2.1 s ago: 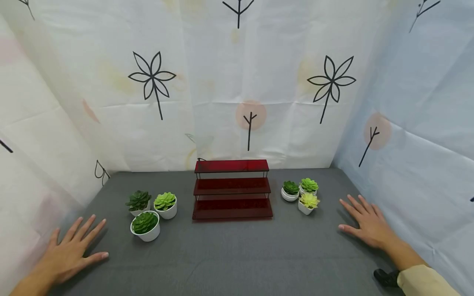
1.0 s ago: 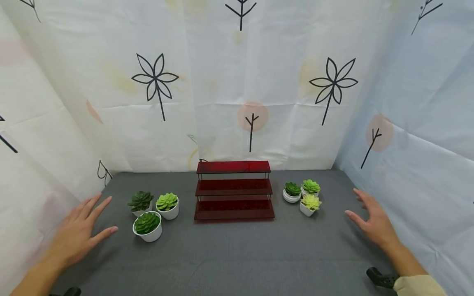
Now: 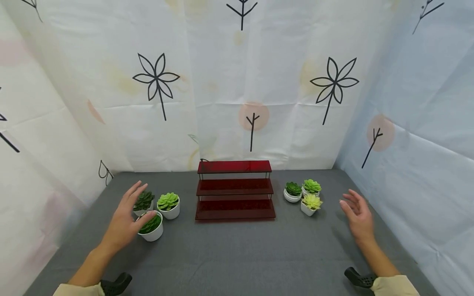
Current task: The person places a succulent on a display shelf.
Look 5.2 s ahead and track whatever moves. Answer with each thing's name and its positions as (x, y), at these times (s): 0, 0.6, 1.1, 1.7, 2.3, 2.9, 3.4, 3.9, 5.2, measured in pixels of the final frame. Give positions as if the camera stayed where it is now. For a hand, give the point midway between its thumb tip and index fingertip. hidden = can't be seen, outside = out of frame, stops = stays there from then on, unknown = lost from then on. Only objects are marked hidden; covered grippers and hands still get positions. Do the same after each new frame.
yellow-green succulent in angular white pot: (311, 205) (311, 205) (311, 205) (311, 205) (311, 203) (311, 203) (310, 204) (306, 199) (289, 175)
left hand: (148, 200) (173, 196) (192, 199) (196, 198) (199, 198) stops
right hand: (346, 197) (336, 199) (329, 198) (320, 200) (314, 201) (314, 202) (313, 202) (309, 197) (292, 174)

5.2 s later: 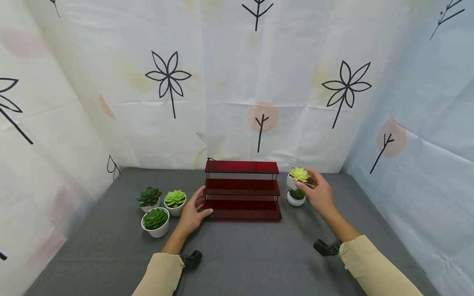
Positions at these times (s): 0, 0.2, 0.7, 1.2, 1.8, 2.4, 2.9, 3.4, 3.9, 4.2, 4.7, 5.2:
yellow-green succulent in angular white pot: (298, 178) (295, 174) (286, 167) (278, 162) (274, 161) (268, 161) (262, 161) (254, 161) (248, 160) stops
right hand: (301, 176) (297, 173) (287, 164) (281, 161) (277, 162) (271, 162) (264, 160) (256, 160) (250, 159) (249, 159) (257, 160) (272, 179)

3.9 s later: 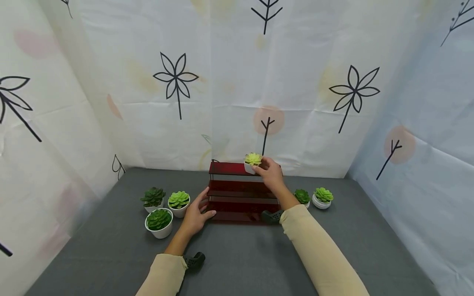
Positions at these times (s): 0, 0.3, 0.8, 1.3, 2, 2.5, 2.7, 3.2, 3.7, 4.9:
right hand: (255, 162) (254, 162) (262, 163) (277, 182) (306, 202) (308, 204) (307, 203) (304, 199) (302, 199) (303, 194)

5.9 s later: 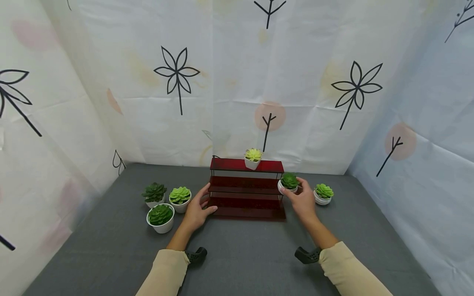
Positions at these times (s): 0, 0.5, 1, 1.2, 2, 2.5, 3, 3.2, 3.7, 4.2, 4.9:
dark green succulent in round ribbed white pot: (288, 184) (274, 185) (266, 183) (264, 182) (255, 181) stops
right hand: (289, 184) (275, 184) (265, 183) (264, 183) (254, 181) (253, 180) (264, 179) (268, 182) (288, 186) (308, 189) (326, 187)

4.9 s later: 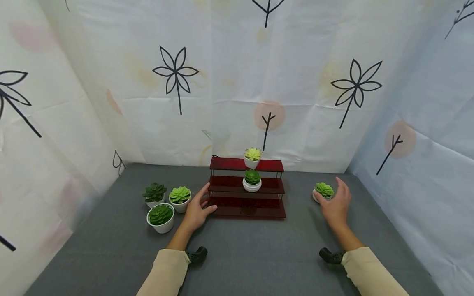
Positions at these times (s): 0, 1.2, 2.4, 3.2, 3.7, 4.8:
light green succulent in round ribbed white pot: (323, 192) (323, 192) (320, 193) (312, 195) (303, 199) (281, 204)
right hand: (326, 186) (327, 193) (322, 196) (313, 198) (305, 201) (281, 205)

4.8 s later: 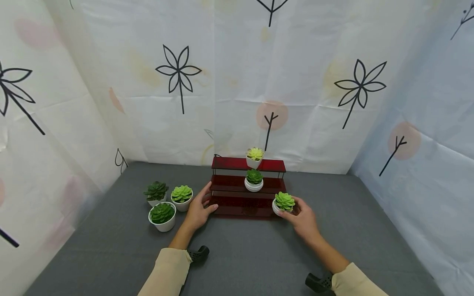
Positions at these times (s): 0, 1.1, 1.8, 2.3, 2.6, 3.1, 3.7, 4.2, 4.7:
light green succulent in round ribbed white pot: (283, 204) (260, 206) (255, 204) stops
right hand: (283, 205) (259, 207) (254, 205) (253, 205) (253, 204) (254, 204) (270, 204) (279, 194) (283, 186)

